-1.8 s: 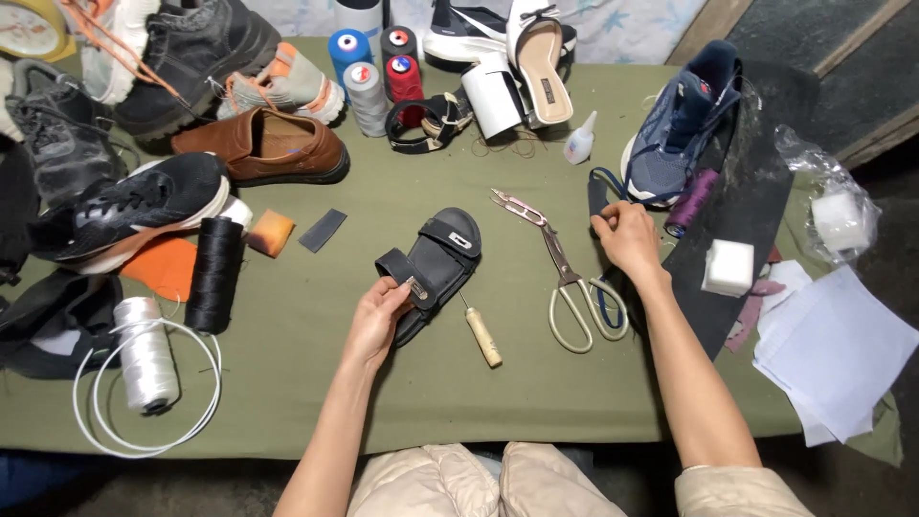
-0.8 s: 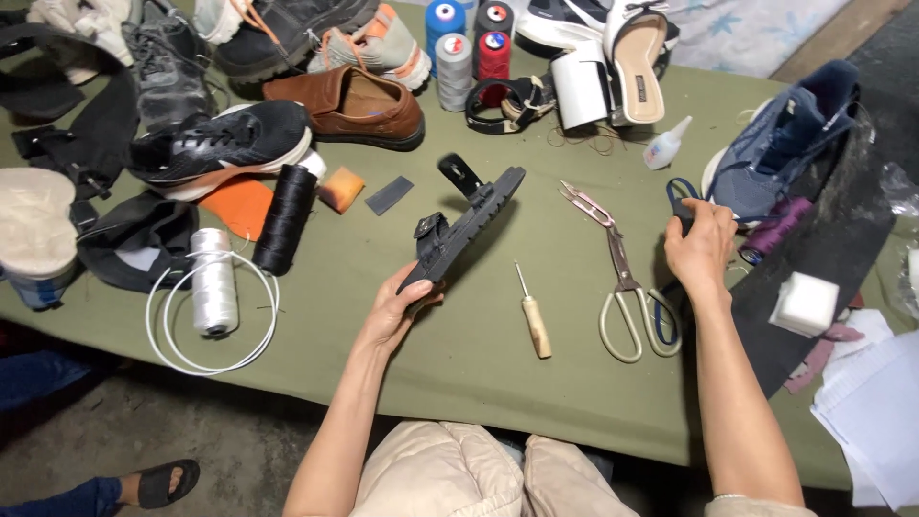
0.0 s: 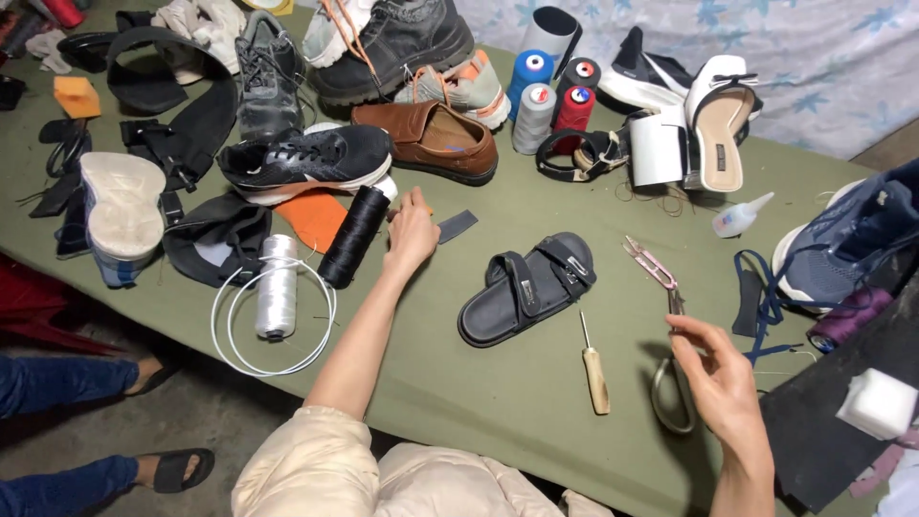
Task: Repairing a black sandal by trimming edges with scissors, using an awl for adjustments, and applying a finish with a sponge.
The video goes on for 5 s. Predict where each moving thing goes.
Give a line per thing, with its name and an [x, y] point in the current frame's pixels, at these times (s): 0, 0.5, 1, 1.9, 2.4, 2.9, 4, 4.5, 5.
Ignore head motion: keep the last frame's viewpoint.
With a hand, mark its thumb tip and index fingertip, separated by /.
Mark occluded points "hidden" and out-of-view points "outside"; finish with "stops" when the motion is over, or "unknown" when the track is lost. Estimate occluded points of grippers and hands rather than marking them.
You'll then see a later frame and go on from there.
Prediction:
black sandal: [527, 290] [527, 290] [546, 288] [536, 292] [544, 305] [529, 313] stops
orange sponge: [461, 246] [538, 294] [628, 354] [641, 363] [656, 364] [569, 311] [562, 399] [553, 339] [549, 366]
left hand: [428, 225]/[415, 190] [549, 313]/[550, 267] [541, 284]/[537, 266] [557, 271]/[578, 263] [568, 274]/[570, 258] [515, 257]/[517, 240] [542, 248]/[527, 260] stops
right hand: [679, 341]/[668, 322] [563, 364]/[565, 317] [635, 374]/[635, 356] [649, 381]/[647, 362] [660, 382]/[662, 359] [581, 332]/[572, 295] [583, 412]/[551, 385] [568, 359]/[547, 335] [564, 384]/[541, 362]

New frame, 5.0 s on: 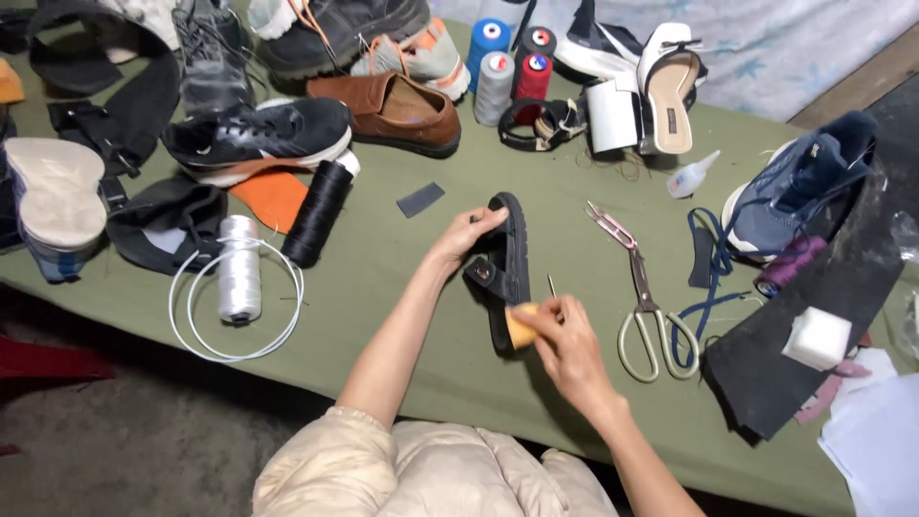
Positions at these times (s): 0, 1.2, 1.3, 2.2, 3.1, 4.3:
black sandal: [504, 273] [510, 274] [509, 272] [508, 274] [509, 276] [529, 251]
orange sponge: [523, 325] [533, 232] [539, 265] [530, 338] [542, 258] [546, 323]
left hand: [508, 214]/[497, 228] [509, 215]/[505, 223] [510, 212]/[507, 223] [503, 214]/[497, 223] [506, 215]/[500, 224] [559, 294]/[512, 191]
right hand: [539, 340]/[515, 321] [552, 250]/[530, 225] [562, 280]/[534, 259] [553, 358]/[527, 332] [532, 269]/[543, 256] [527, 321]/[559, 317]

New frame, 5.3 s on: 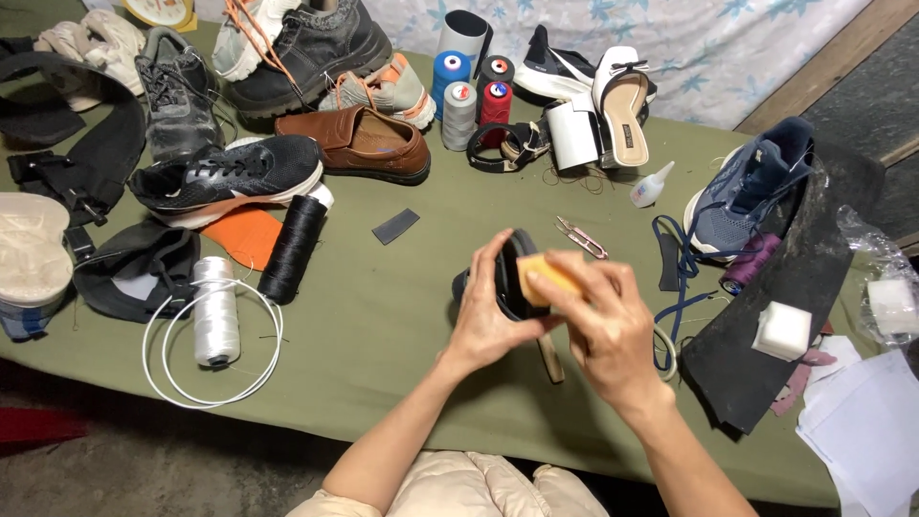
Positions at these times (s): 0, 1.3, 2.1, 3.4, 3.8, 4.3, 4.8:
black sandal: [514, 276] [506, 290] [515, 270] [457, 290] [454, 296] [449, 300] [495, 279]
orange sponge: [544, 277] [612, 267] [588, 260] [524, 273] [555, 259] [522, 267] [591, 226]
left hand: [558, 328]/[508, 232] [519, 362]/[514, 244] [511, 303]/[517, 265] [437, 321]/[440, 289] [416, 337]/[420, 306] [406, 343]/[412, 311] [450, 322]/[451, 310]
right hand: [569, 293]/[537, 279] [617, 285]/[620, 252] [583, 276]/[598, 251] [543, 289]/[533, 269] [568, 279]/[558, 255] [536, 282]/[518, 258] [596, 237]/[568, 232]

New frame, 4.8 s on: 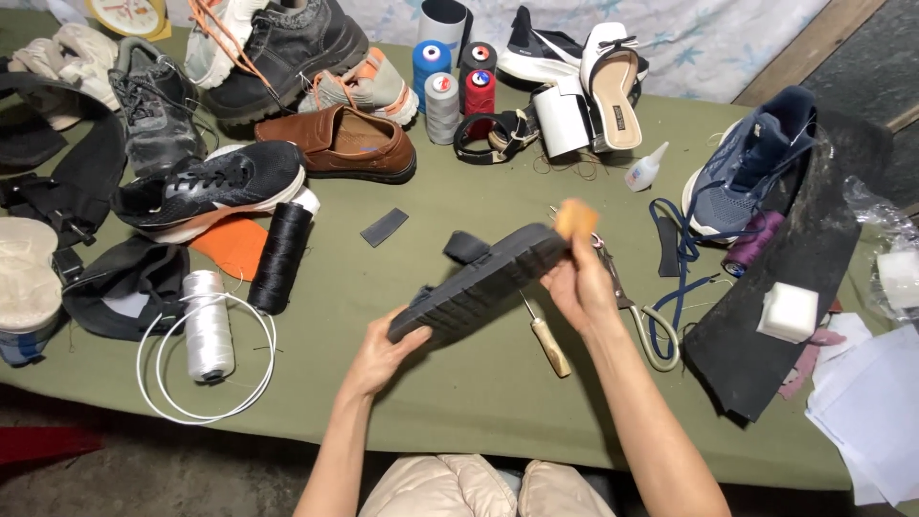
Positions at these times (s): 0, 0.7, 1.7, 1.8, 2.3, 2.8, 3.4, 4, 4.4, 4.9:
black sandal: [480, 281] [475, 289] [433, 272] [438, 272] [425, 273] [409, 281] [405, 278] [440, 281] [455, 282] [498, 293]
orange sponge: [576, 220] [522, 248] [478, 273] [496, 278] [498, 283] [502, 259] [571, 253] stops
left hand: [435, 329]/[435, 316] [511, 321]/[447, 225] [459, 294]/[444, 256] [451, 290]/[435, 254] [424, 275]/[409, 246] [381, 256]/[373, 227] [379, 262]/[358, 227] [357, 265]/[353, 240] [348, 267]/[368, 244] [459, 345]/[451, 286]
right hand: [581, 231]/[552, 227] [518, 269]/[509, 245] [499, 280]/[468, 282] [514, 285]/[488, 288] [514, 289]/[491, 289] [496, 268]/[502, 240] [564, 265]/[573, 243] [536, 295]/[521, 268] [546, 287]/[528, 275] [550, 286]/[543, 279]

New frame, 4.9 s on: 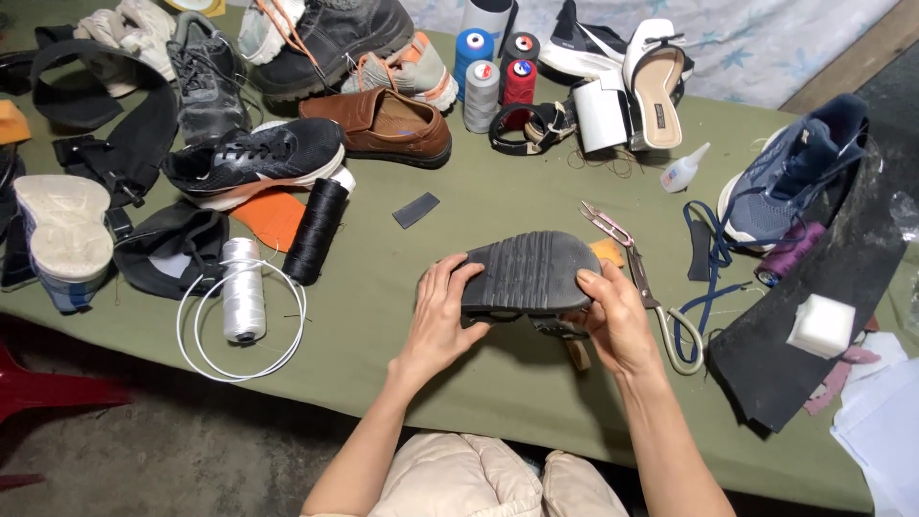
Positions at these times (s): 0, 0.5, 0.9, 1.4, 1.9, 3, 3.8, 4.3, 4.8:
black sandal: [528, 277] [485, 236] [479, 228] [480, 223] [530, 214] [728, 97] [614, 111] [751, 29] [763, 77]
left hand: [484, 325]/[482, 266] [472, 238]/[476, 242] [488, 252]/[450, 233] [441, 258]/[424, 241] [424, 256]/[421, 242] [443, 263]/[452, 259] stops
right hand: [582, 273]/[574, 266] [567, 279]/[557, 264] [550, 282]/[544, 268] [466, 284]/[496, 220] [561, 271]/[554, 220] [715, 169]/[771, 121] [590, 179]/[665, 125] [694, 107]/[809, 47] [728, 133]/[811, 71]

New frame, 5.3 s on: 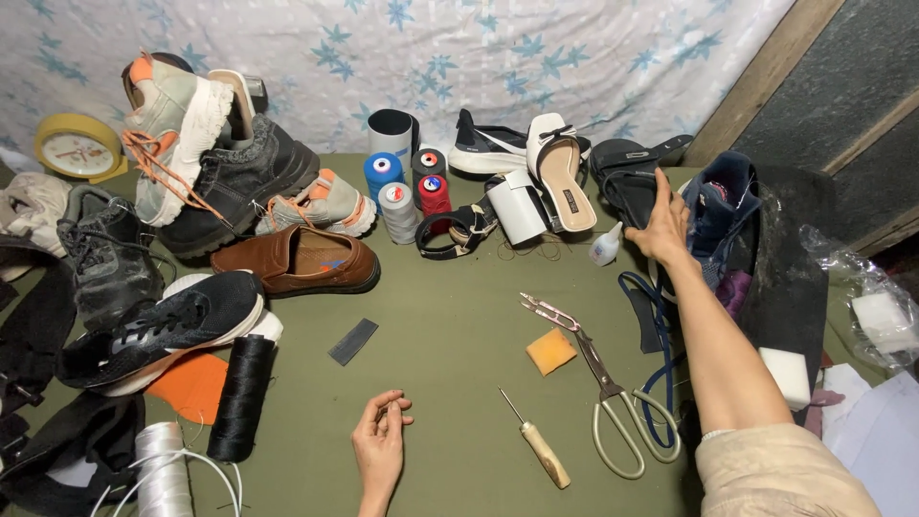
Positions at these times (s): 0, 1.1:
black sandal: [629, 181] [623, 206]
right hand: [629, 233]/[661, 170] [654, 235]/[656, 203]

